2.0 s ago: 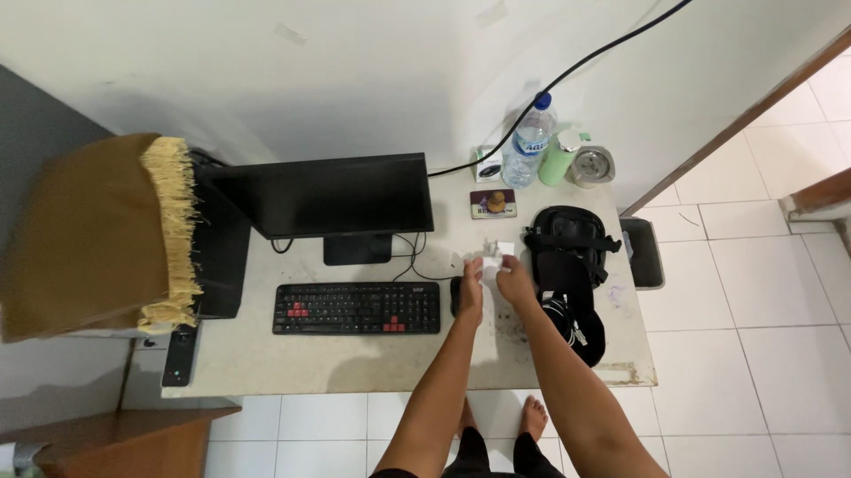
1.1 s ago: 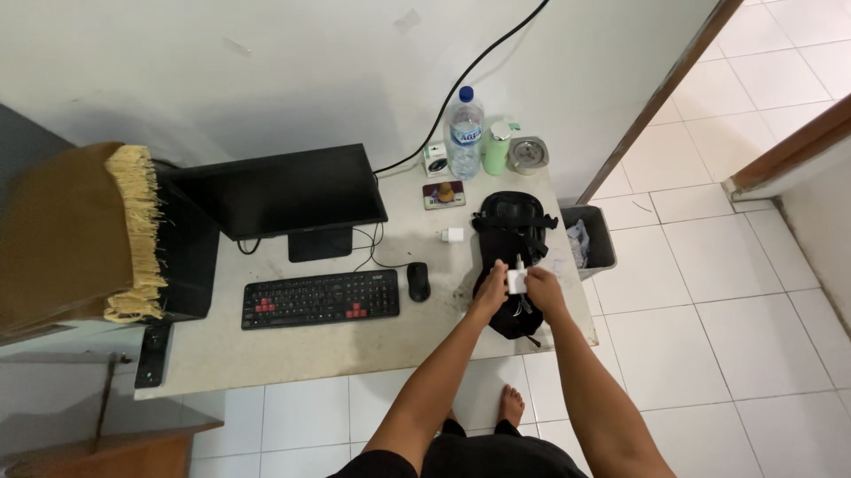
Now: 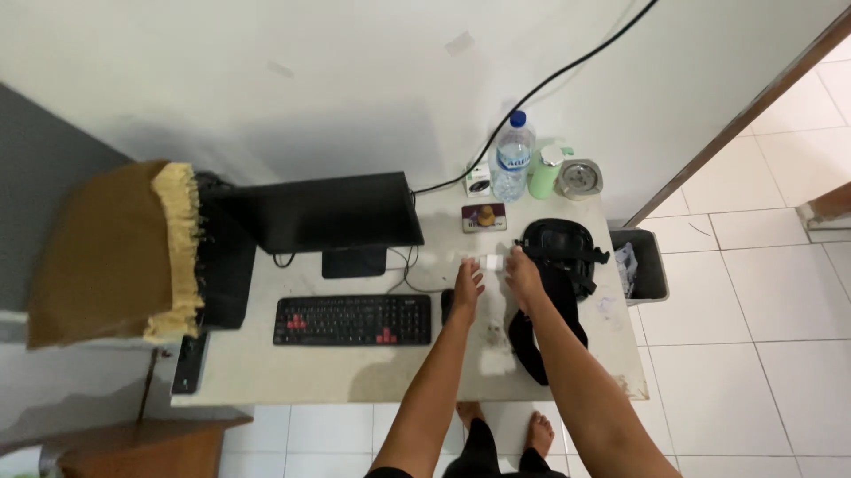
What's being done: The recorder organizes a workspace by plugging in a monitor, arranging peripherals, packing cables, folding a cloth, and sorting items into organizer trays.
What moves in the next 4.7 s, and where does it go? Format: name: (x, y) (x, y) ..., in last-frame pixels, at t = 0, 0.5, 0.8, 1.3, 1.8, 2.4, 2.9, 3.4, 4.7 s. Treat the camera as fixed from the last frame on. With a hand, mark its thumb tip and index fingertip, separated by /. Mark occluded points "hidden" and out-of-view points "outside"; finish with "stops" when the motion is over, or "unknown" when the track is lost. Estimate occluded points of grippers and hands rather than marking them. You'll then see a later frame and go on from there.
white charger plug: (555, 334) (555, 334) (555, 334) (555, 334) (555, 334) (555, 334) (535, 315) (528, 304) (523, 314)
white charger plug: (493, 262) (480, 240) (479, 264) (529, 246) (564, 292) (528, 315) (518, 309) (513, 302) hidden
black baseball cap: (548, 332) (548, 332) (548, 332) (548, 332) (548, 332) (544, 315) (533, 297) (525, 291) (515, 289)
left hand: (465, 259)/(474, 257) (471, 250)/(484, 261) (466, 248)/(476, 256) (502, 236)/(514, 234) (542, 262)/(548, 268) (530, 313)/(503, 295) (506, 299)/(499, 288) (500, 304)/(493, 284) (510, 292)/(508, 284)
right hand: (518, 247)/(508, 251) (495, 238)/(498, 244) (489, 264)/(491, 264) (539, 243)/(532, 242) (572, 276)/(566, 284) (569, 311)/(586, 303) (564, 292)/(565, 283) (554, 293)/(560, 285) (582, 271)/(590, 278)

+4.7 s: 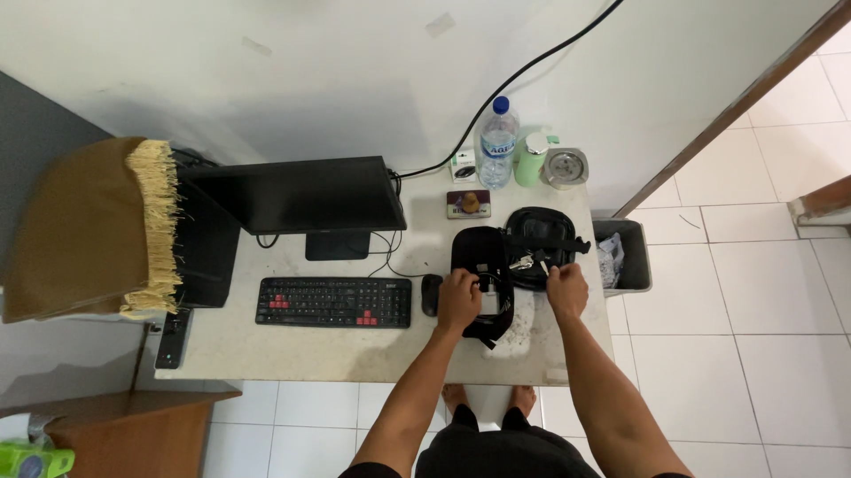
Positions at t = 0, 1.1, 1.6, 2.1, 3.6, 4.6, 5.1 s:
white charger plug: (489, 304) (489, 304) (489, 304) (489, 304) (551, 247) (562, 243) (562, 243)
white charger plug: hidden hidden hidden (474, 308) (541, 244) (541, 248) hidden
black baseball cap: (481, 283) (481, 289) (481, 289) (486, 289) (548, 231) (567, 226) (567, 226)
bunch of keys: (527, 263) (518, 267) (484, 281) (487, 286) (548, 228) (551, 236) (551, 236)
left hand: (477, 286)/(476, 277) (506, 268)/(505, 253) (478, 276)/(479, 265) (462, 289)/(448, 275) (527, 263)/(528, 242) (417, 255)/(424, 245) (342, 283)/(356, 272)
right hand: (552, 266)/(560, 273) (529, 252)/(531, 252) (497, 274)/(498, 260) (509, 288)/(526, 279) (568, 252)/(584, 239) (486, 242)/(488, 243) (420, 272)/(423, 271)

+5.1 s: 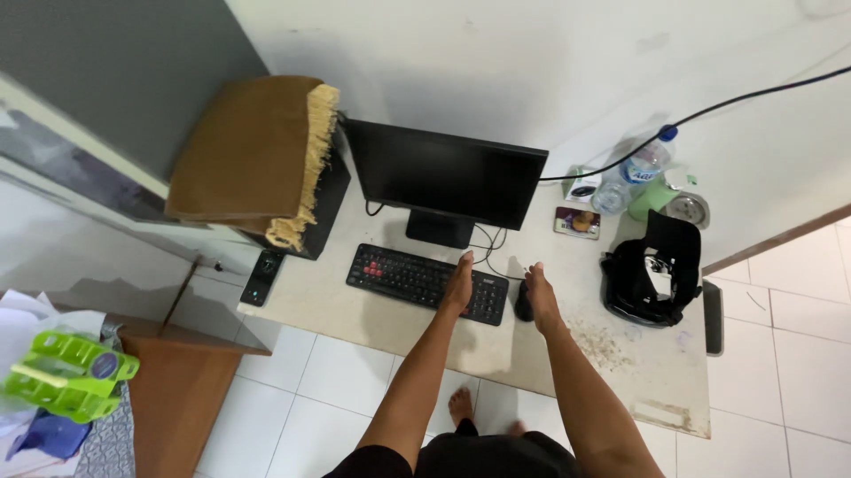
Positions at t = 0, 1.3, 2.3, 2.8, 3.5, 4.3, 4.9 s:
brown cloth with yellow fringe: (255, 157) (255, 157) (298, 218) (426, 292) (433, 298) (442, 300) (445, 287)
left hand: (466, 256)/(470, 251) (215, 244)/(225, 233) (175, 230)/(225, 212) (343, 278)/(351, 269) (369, 266)/(367, 269) (390, 262)/(383, 257) (388, 255)/(383, 245)
right hand: (542, 263)/(531, 266) (250, 206)/(268, 204) (331, 214)/(322, 203) (460, 276)/(456, 265) (478, 296)/(489, 294) (481, 313)/(495, 319) (496, 298)/(510, 300)

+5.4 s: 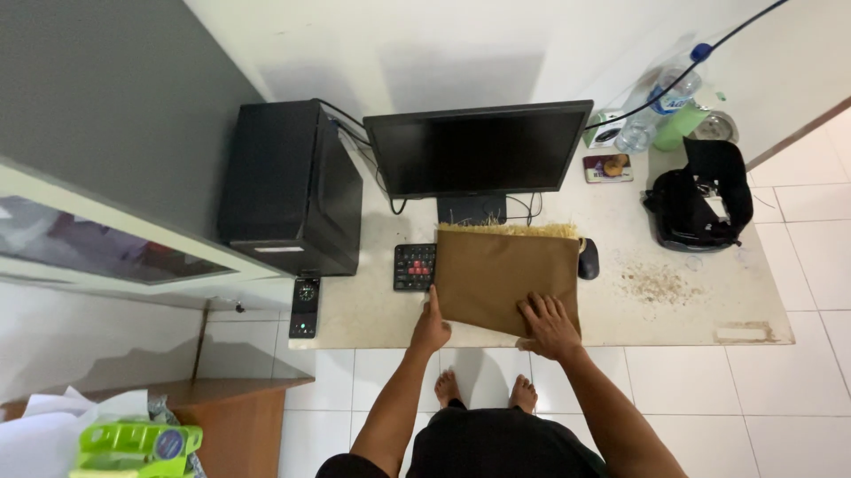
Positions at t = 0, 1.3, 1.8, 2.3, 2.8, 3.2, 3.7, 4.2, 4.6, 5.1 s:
brown cloth with yellow fringe: (508, 279) (468, 271) (455, 275) (483, 273) (490, 275) (493, 274) (493, 279) (485, 274) (478, 272) (476, 273)
left hand: (447, 322)/(430, 282) (389, 244)/(392, 233) (341, 246)/(342, 231) (365, 295)/(348, 286) (361, 304)/(345, 298) (350, 302)/(347, 305) (356, 316)/(349, 310) (376, 298)/(366, 289) (487, 290)/(478, 278) (503, 303)/(495, 288)
right hand: (518, 346)/(520, 299) (551, 272)/(577, 268) (575, 276)/(589, 276) (619, 300)/(622, 301) (616, 306)/(626, 309) (632, 304)/(634, 308) (630, 298)/(630, 300) (566, 275)/(556, 261) (539, 298)/(533, 287) (562, 295)/(578, 280)

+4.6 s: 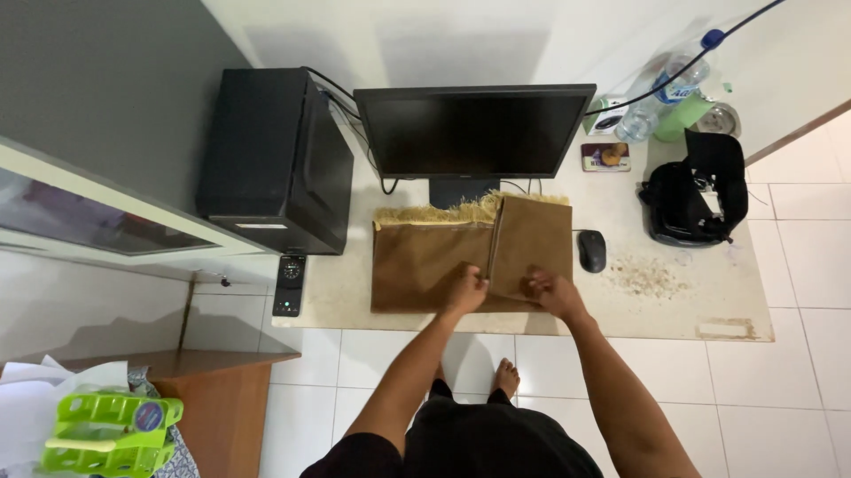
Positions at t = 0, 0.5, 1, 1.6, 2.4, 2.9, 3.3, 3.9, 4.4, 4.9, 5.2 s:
brown cloth with yellow fringe: (476, 259) (475, 261) (463, 272) (490, 263) (463, 264) (452, 267) (452, 270) (452, 273) (470, 264) (474, 257) (475, 257)
left hand: (484, 279)/(476, 265) (500, 292)/(492, 276) (475, 307)/(473, 275) (520, 268)/(522, 267) (444, 279)/(429, 274) (422, 291)/(411, 289) (424, 285)/(404, 275) (430, 276)/(426, 269) (439, 282)/(426, 271) stops
right hand: (536, 290)/(531, 278) (559, 287)/(577, 273) (545, 293)/(549, 283) (546, 259)/(538, 247) (509, 274)/(519, 265) (496, 280)/(507, 277) (490, 281)/(493, 289) (487, 280)/(493, 280) (518, 283)/(528, 276) (510, 224)/(526, 228) (510, 212)/(533, 222)

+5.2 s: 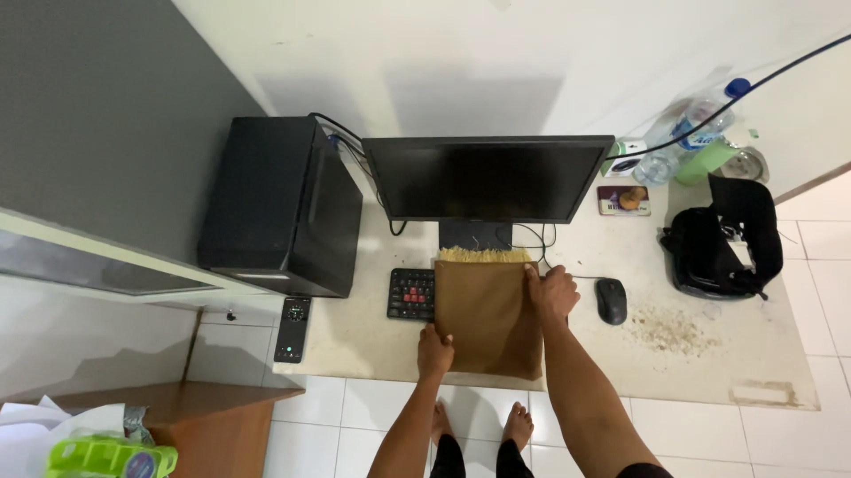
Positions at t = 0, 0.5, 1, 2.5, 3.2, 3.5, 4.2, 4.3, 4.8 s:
brown cloth with yellow fringe: (487, 315) (485, 312) (489, 324) (234, 168) (242, 167) stops
black keyboard with red keys: (412, 295) (412, 295) (412, 295) (412, 295) (412, 295) (412, 295) (458, 288) stops
left hand: (450, 334)/(433, 323) (450, 327)/(436, 325) (454, 325)/(455, 323) (208, 198)/(190, 179) (343, 173)/(345, 155) (412, 202)/(417, 190) (392, 281)/(383, 279) (389, 280)/(370, 276) (387, 288)/(374, 282)
right hand: (523, 266)/(548, 276) (539, 308)/(555, 316) (533, 336)/(529, 333) (267, 194)/(281, 177) (425, 199)/(429, 196) (534, 222)/(531, 223) (524, 291)/(544, 286) (524, 288)/(545, 282) (530, 295)/(551, 287)

